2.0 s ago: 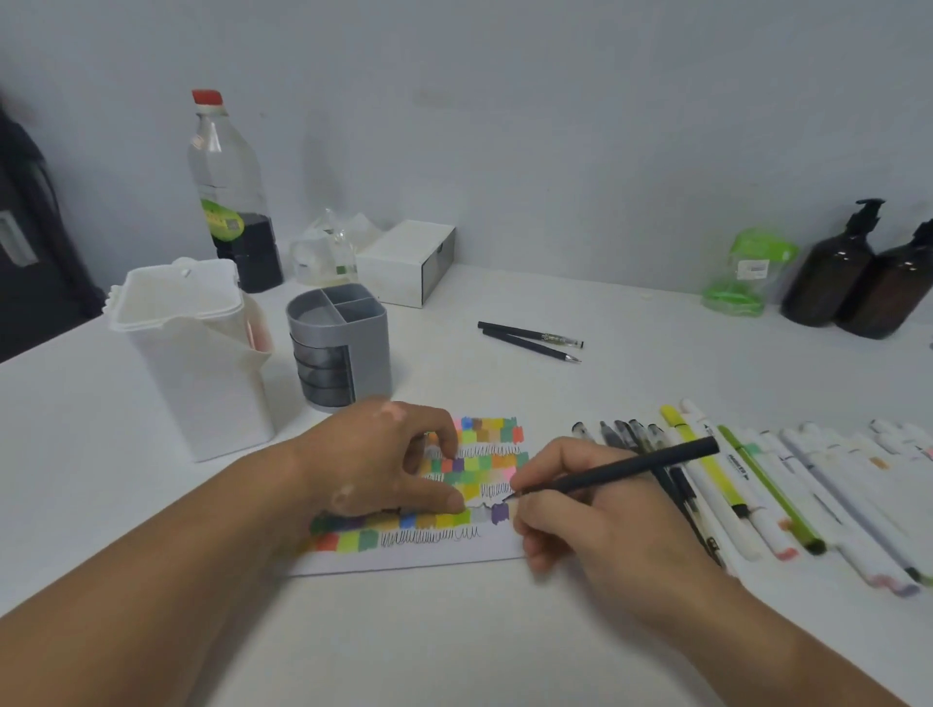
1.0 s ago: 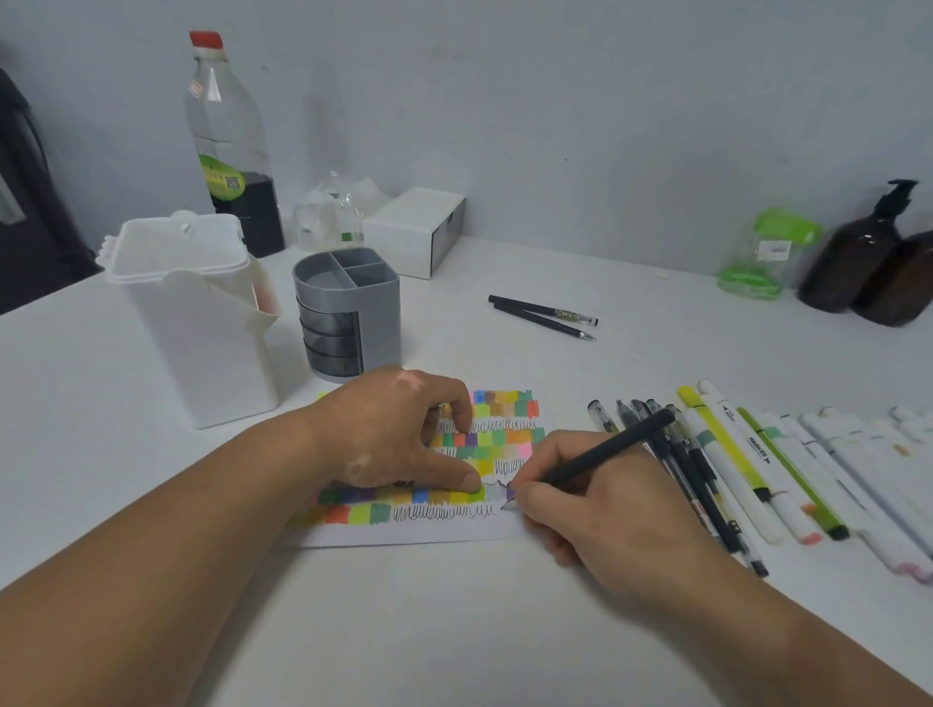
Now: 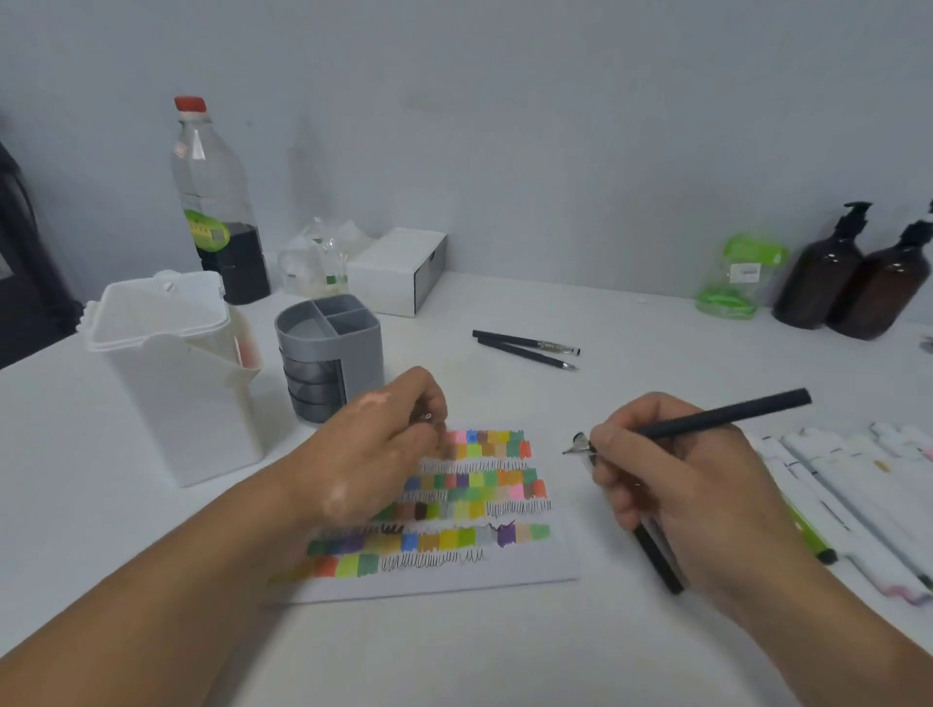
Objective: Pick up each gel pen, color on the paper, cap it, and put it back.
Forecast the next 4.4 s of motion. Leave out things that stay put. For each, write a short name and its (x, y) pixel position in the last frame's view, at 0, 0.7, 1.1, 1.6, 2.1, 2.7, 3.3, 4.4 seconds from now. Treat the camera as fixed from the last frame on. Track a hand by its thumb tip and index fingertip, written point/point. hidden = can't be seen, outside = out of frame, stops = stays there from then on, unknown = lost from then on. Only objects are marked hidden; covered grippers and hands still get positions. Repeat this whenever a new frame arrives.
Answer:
black gel pen: (692, 423) (661, 438) (616, 459) (589, 440) outside outside hidden hidden
left hand: (440, 426)/(444, 427) (518, 474)/(519, 446) (524, 488)/(533, 461) (513, 462)/(517, 447) outside outside outside (476, 477)/(485, 484)
right hand: (588, 442)/(599, 456) (597, 453)/(590, 451) (540, 467)/(542, 460) (531, 465)/(532, 458) outside outside outside (626, 494)/(630, 504)

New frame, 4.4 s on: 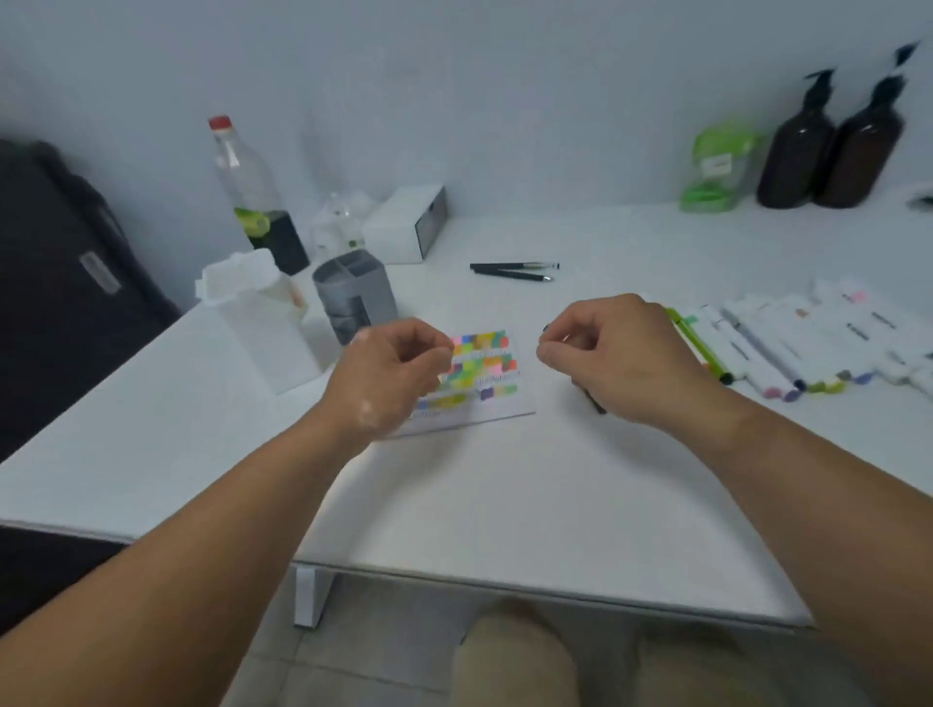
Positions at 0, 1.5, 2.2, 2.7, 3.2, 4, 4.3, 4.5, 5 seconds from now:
black gel pen without cap: (513, 276) (596, 341) (585, 381) (588, 374) (597, 369) (548, 358) (425, 313) (302, 386) outside
left hand: (446, 352)/(452, 355) (477, 382)/(475, 365) (476, 391)/(476, 374) (477, 392)/(476, 375) (475, 392)/(475, 375) (481, 344)/(484, 333) (380, 314)/(384, 316) (214, 425)/(236, 432) outside
right hand: (541, 346)/(544, 351) (500, 348)/(497, 352) (479, 395)/(473, 394) (483, 394)/(482, 398) (496, 385)/(494, 388) (518, 308)/(521, 323) (527, 359)/(537, 349) (431, 506)/(439, 513) outside

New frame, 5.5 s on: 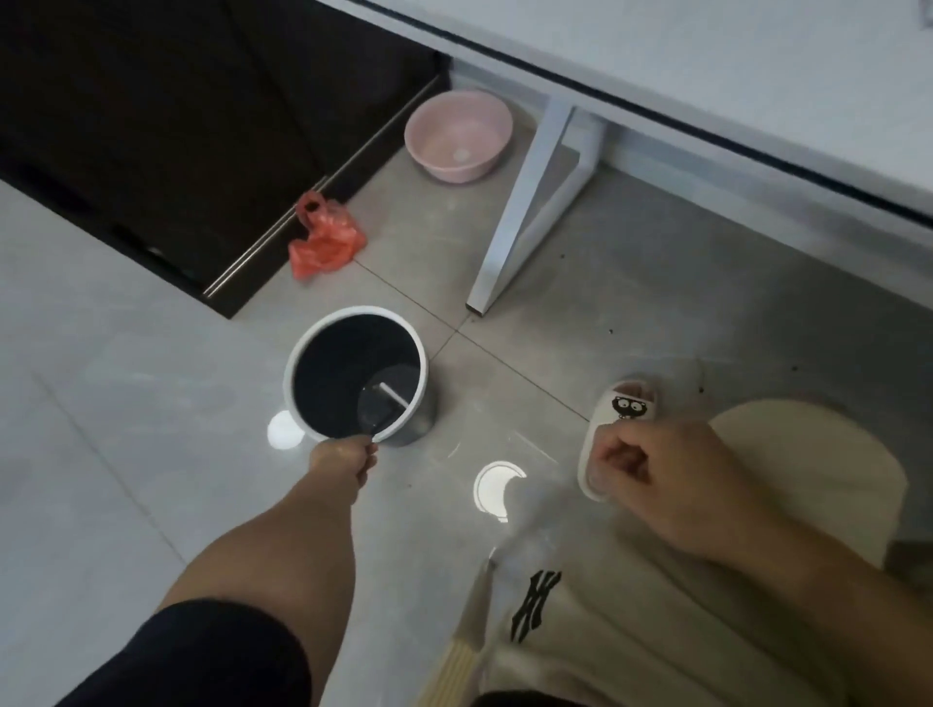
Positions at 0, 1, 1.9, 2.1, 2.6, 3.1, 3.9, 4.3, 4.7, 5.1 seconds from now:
left hand: (370, 441)/(371, 444) (592, 368)/(601, 360) outside outside outside outside outside outside outside outside
right hand: (594, 470)/(601, 476) outside outside outside outside outside outside outside outside outside

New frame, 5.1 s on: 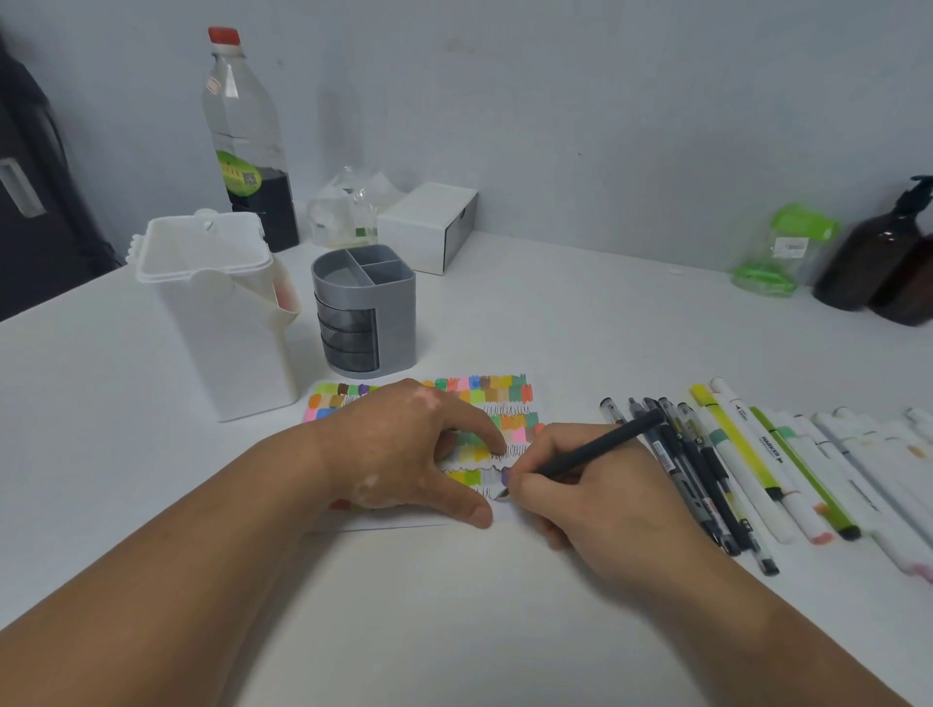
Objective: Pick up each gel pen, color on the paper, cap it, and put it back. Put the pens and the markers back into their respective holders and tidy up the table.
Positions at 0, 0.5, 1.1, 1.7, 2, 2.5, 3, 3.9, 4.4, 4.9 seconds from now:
black gel pen: (583, 453) (590, 449) (665, 408) (652, 390) (633, 394) (606, 394) (546, 431) (640, 458) (640, 458) hidden
gray pen holder: (366, 309) (366, 309) (366, 309) (366, 309) (366, 309) (366, 309) (366, 309) (366, 309) (412, 338) (551, 442)
left hand: (502, 516)/(510, 438) (497, 518)/(508, 438) (485, 416)/(469, 375) (494, 397)/(494, 379) (511, 407)/(504, 384) (523, 418)/(521, 400) (505, 409)/(510, 396) (448, 309)/(434, 253) (442, 337)/(441, 278) (575, 461)/(602, 320)
right hand: (513, 484)/(517, 492) (528, 480)/(526, 486) (575, 402)/(584, 410) (623, 388)/(616, 381) (606, 398)/(598, 387) (560, 380)/(553, 380) (574, 433)/(582, 439) (679, 494)/(689, 525) (687, 484)/(698, 501) (653, 492)/(716, 482)

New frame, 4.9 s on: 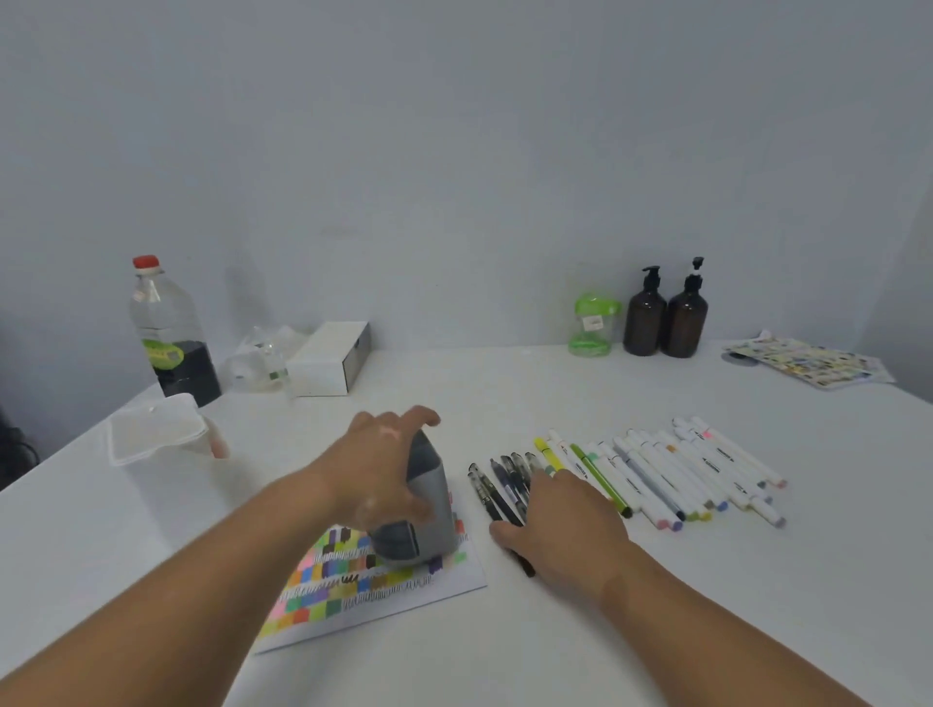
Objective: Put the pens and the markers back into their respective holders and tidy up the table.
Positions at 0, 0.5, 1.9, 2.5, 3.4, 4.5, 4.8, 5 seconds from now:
gray pen holder: (411, 503) (409, 504) (407, 506) (409, 508) (440, 397) stops
bunch of black gel pens: (507, 493) (490, 486) (448, 399) (427, 441) (446, 350) stops
white plastic marker box: (169, 464) (169, 464) (169, 464) (169, 464) (169, 464) (166, 476) (225, 468) (346, 457)
left hand: (432, 512)/(437, 416) (442, 537)/(399, 459) (446, 534)/(393, 459) (444, 532)/(396, 462) (463, 397)/(415, 374) (200, 498)/(129, 433) (259, 484)/(218, 432) (375, 482)/(334, 421)
right hand: (495, 520)/(535, 502) (484, 508)/(511, 489) (420, 407)/(433, 426) (398, 448)/(426, 426) (505, 488)/(507, 487) (407, 531)/(419, 536) (439, 534)/(446, 536) (480, 535)/(486, 540)

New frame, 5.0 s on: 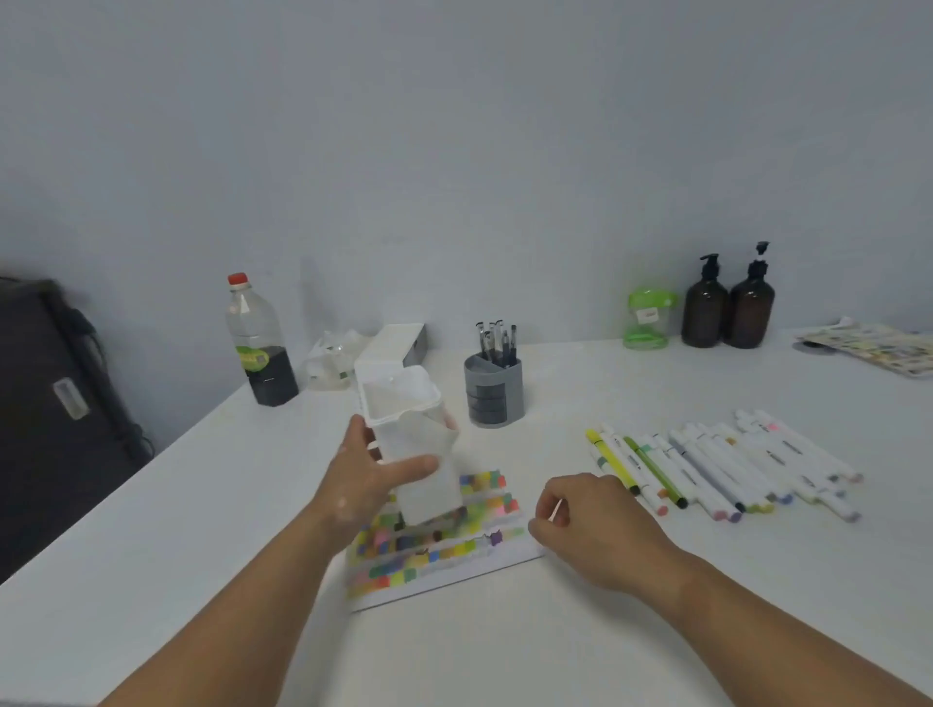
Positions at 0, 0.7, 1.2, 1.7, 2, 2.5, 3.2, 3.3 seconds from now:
white plastic marker box: (411, 443) (540, 436) (534, 440) (546, 444) (543, 449) (574, 453) (606, 436) (606, 437)
bunch of yellow, green and white markers: (634, 469) (634, 469) (603, 449) (633, 297) (544, 351) (570, 415) (624, 437) (621, 437)
bunch of white markers: (701, 474) (701, 474) (701, 474) (701, 474) (701, 474) (701, 474) (698, 455) (696, 457)
left hand: (437, 466)/(399, 413) (562, 468)/(521, 401) (554, 475)/(516, 401) (567, 480)/(526, 398) (579, 483)/(531, 395) (606, 491)/(559, 407) (631, 491)/(588, 394) (631, 490)/(588, 394)
right hand: (534, 517)/(539, 522) (596, 467)/(634, 454) (607, 472)/(613, 463) (605, 317)/(611, 303) (519, 371)/(530, 352) (558, 368)/(555, 356) (687, 466)/(719, 453) (681, 469)/(716, 456)

